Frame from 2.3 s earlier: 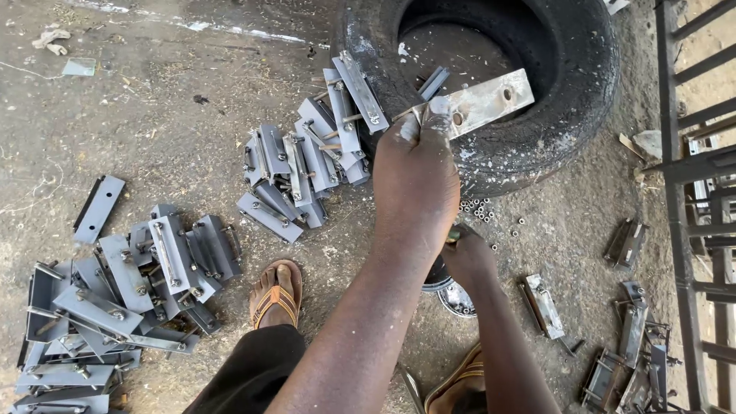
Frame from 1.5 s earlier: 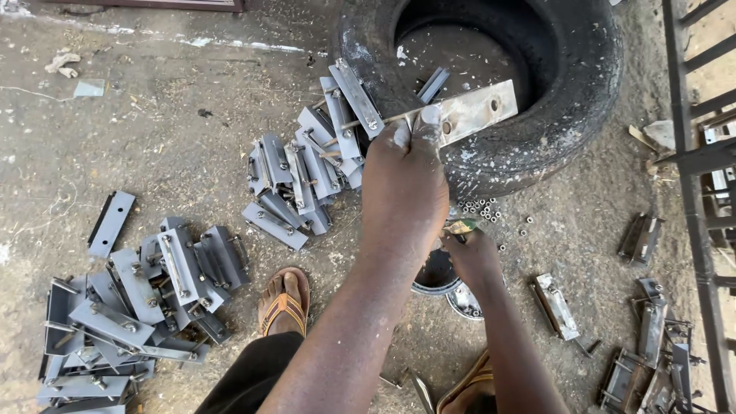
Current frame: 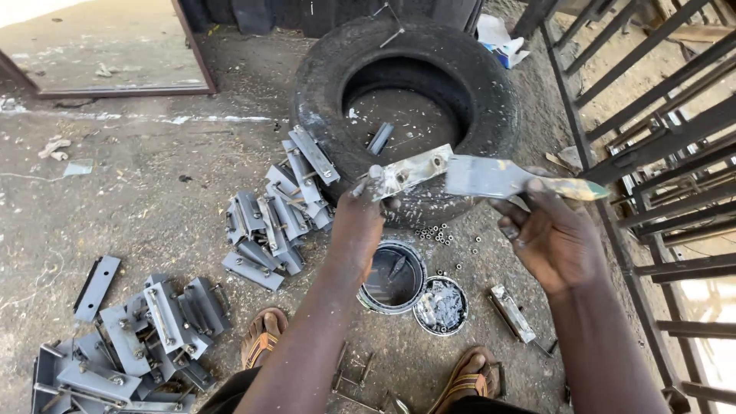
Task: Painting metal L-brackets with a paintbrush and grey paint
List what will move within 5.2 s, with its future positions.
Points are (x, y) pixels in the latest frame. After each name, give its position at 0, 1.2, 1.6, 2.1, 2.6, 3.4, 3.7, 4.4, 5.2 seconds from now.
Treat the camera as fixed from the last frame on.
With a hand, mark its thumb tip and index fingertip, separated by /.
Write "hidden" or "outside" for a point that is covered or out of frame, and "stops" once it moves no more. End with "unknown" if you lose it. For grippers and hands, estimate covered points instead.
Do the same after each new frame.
metal L-bracket with holes: (412, 171) (416, 183) (418, 184) (415, 180) (413, 180) (414, 179) (416, 178) (420, 177) (411, 186)
paintbrush with yellow and green handle: (520, 182) (481, 173) (509, 165) (511, 166) (493, 165) (522, 160) (532, 157) (508, 167) (480, 161)
left hand: (374, 187)/(396, 187) (393, 179)/(402, 178) (388, 183)/(394, 171) (384, 178)/(392, 170) (386, 178)/(392, 172) (372, 180)/(382, 173) (370, 181)/(381, 178) (380, 183)/(388, 179) (381, 190)/(385, 177)
right hand: (530, 188)/(528, 183) (488, 173)/(488, 170) (511, 165)/(510, 160) (511, 165)/(512, 161) (502, 163)/(500, 157) (511, 166)/(511, 154) (527, 160)/(525, 154) (497, 175)/(500, 158) (467, 162)/(466, 148)

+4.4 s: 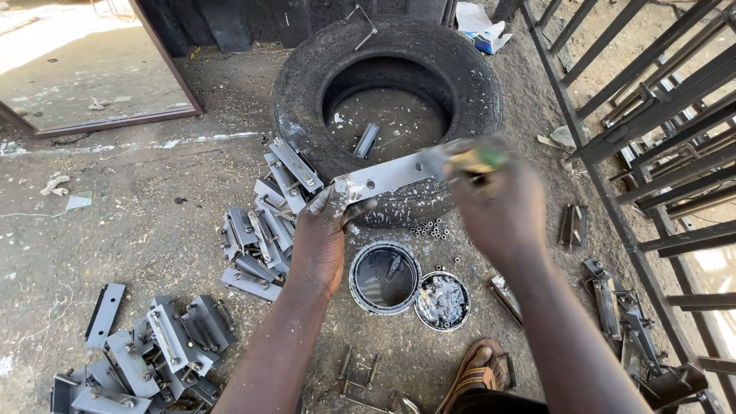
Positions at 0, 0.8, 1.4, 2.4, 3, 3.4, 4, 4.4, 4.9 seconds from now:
metal L-bracket with holes: (386, 177) (383, 187) (383, 187) (395, 180) (404, 187) (418, 202) (423, 209) (422, 205) (420, 201)
paintbrush with yellow and green handle: (466, 159) (435, 156) (432, 165) (497, 144) (498, 150) (482, 146) (446, 146) (484, 157) (489, 154)
left hand: (345, 188)/(357, 182) (352, 194)/(357, 181) (350, 189)/(355, 179) (361, 189)/(366, 179) (374, 200)/(371, 184) (369, 233)/(383, 209) (379, 224)/(386, 207) (377, 224)/(388, 203) (370, 218)/(380, 193)
right hand: (455, 168)/(457, 151) (420, 159)/(421, 145) (428, 165)/(426, 157) (499, 143)/(498, 140) (499, 156)/(497, 147) (485, 146)/(488, 138) (444, 152)/(441, 144) (462, 169)/(461, 164) (479, 153)/(479, 149)

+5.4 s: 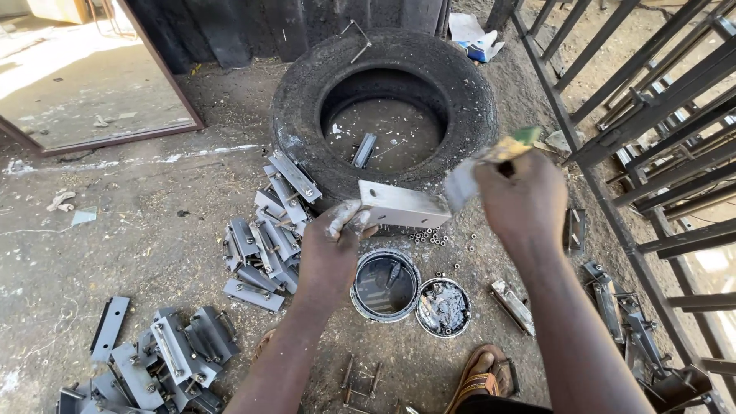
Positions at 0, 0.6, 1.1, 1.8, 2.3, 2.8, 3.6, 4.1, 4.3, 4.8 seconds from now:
metal L-bracket with holes: (404, 206) (403, 203) (388, 207) (398, 210) (399, 213) (425, 242) (390, 214) (398, 221) (380, 211) (388, 211)
paintbrush with yellow and green handle: (490, 162) (495, 169) (505, 165) (473, 177) (477, 178) (450, 181) (485, 186) (442, 174) (436, 189) (446, 172)
left hand: (364, 226)/(366, 204) (347, 225)/(349, 202) (336, 215)/(338, 201) (347, 218)/(354, 202) (350, 218)/(355, 203) (377, 234)/(383, 220) (345, 211)/(352, 199) (348, 237)/(355, 223) (337, 232)/(346, 221) (344, 226)/(346, 210)
right hand: (471, 176)/(479, 175) (497, 169)/(500, 170) (499, 169)/(504, 167) (473, 176)/(472, 175) (475, 175)/(473, 176) (445, 181)/(443, 168) (480, 187)/(482, 188) (430, 182)/(431, 171) (437, 196)/(435, 188) (433, 187)/(428, 178)

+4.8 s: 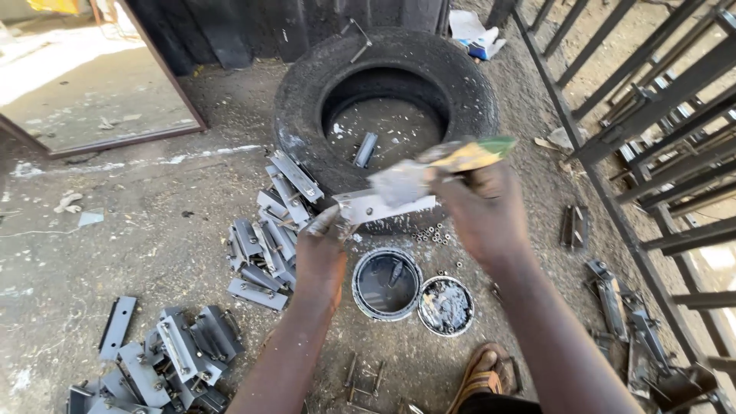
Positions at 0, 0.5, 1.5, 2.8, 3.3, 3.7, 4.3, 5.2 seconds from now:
metal L-bracket with holes: (385, 207) (406, 246) (410, 264) (345, 179) (330, 173) (338, 172) (367, 182) (367, 181)
paintbrush with yellow and green handle: (440, 168) (415, 212) (404, 239) (407, 264) (382, 273) (397, 268) (416, 279) (462, 214)
left hand: (342, 223)/(343, 207) (375, 249)/(388, 239) (359, 245)/(364, 256) (307, 210)/(318, 216) (296, 196)/(309, 208) (301, 197)/(312, 199) (321, 203)/(322, 194) (323, 211)/(322, 192)
right hand: (428, 183)/(423, 174) (420, 223)/(411, 204) (410, 250)/(409, 246) (409, 268)/(412, 262) (374, 270)/(391, 272) (394, 275)/(402, 277) (412, 278)/(414, 284) (463, 213)/(467, 213)

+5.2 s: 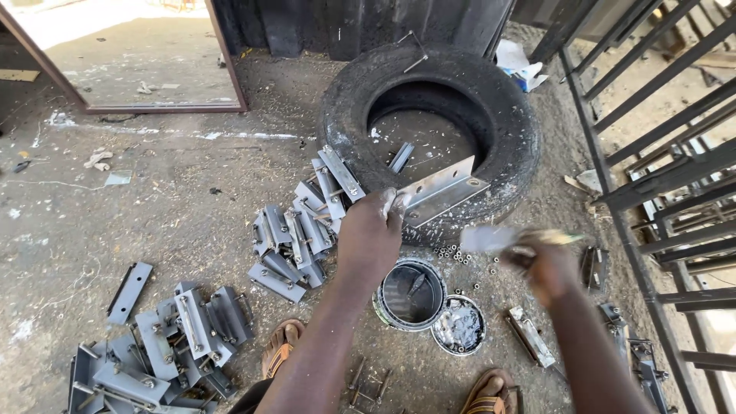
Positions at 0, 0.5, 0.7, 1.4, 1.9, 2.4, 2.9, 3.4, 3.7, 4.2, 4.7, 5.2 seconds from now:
metal L-bracket with holes: (442, 192) (450, 208) (454, 208) (438, 197) (442, 194) (444, 195) (448, 204) (449, 210) (457, 219) (464, 223) stops
paintbrush with yellow and green handle: (515, 239) (524, 214) (515, 217) (500, 219) (500, 223) (501, 224) (537, 214) (541, 215) (561, 203) (554, 211) (589, 211) (564, 212)
left hand: (394, 213)/(392, 194) (404, 226)/(412, 208) (407, 230)/(414, 213) (400, 221)/(401, 203) (402, 222)/(403, 204) (404, 221)/(404, 203) (406, 228)/(412, 212) (415, 225)/(412, 209) (418, 231)/(417, 214) (418, 235)/(421, 223) (414, 239)/(420, 233) (416, 241)/(417, 224)
right hand: (517, 238)/(520, 239) (528, 216)/(529, 211) (517, 216)/(516, 217) (491, 217)/(493, 214) (489, 219)/(497, 219) (500, 220)/(504, 217) (529, 218)/(534, 211) (533, 217)/(534, 208) (556, 204)/(554, 202) (559, 208)/(559, 207) (575, 212)/(573, 211) (557, 220)/(554, 207)

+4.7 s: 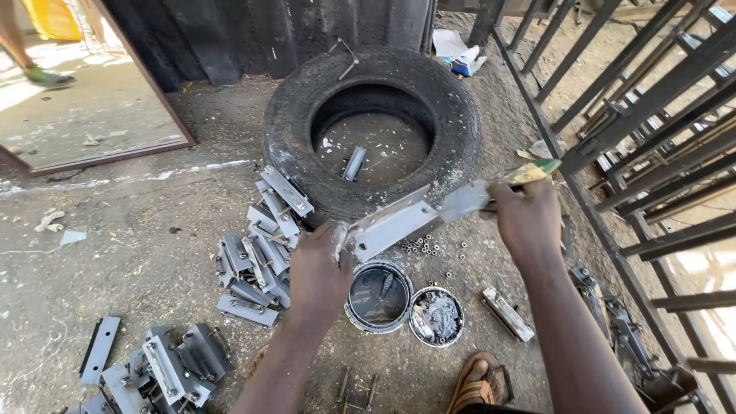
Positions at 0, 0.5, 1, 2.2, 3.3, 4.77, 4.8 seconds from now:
paintbrush with yellow and green handle: (498, 189) (476, 194) (468, 204) (441, 216) (505, 191) (480, 195) (488, 191)
left hand: (347, 246)/(352, 238) (352, 247)/(351, 230) (355, 244)/(356, 231) (354, 250)/(358, 237) (350, 239)/(354, 228) (341, 234)/(345, 219) (340, 234)/(344, 218)
right hand: (484, 193)/(485, 191) (469, 202)/(468, 191) (457, 211)/(457, 205) (438, 216)/(437, 210) (487, 207)/(489, 195) (474, 199)/(472, 193) (480, 196)/(478, 191)

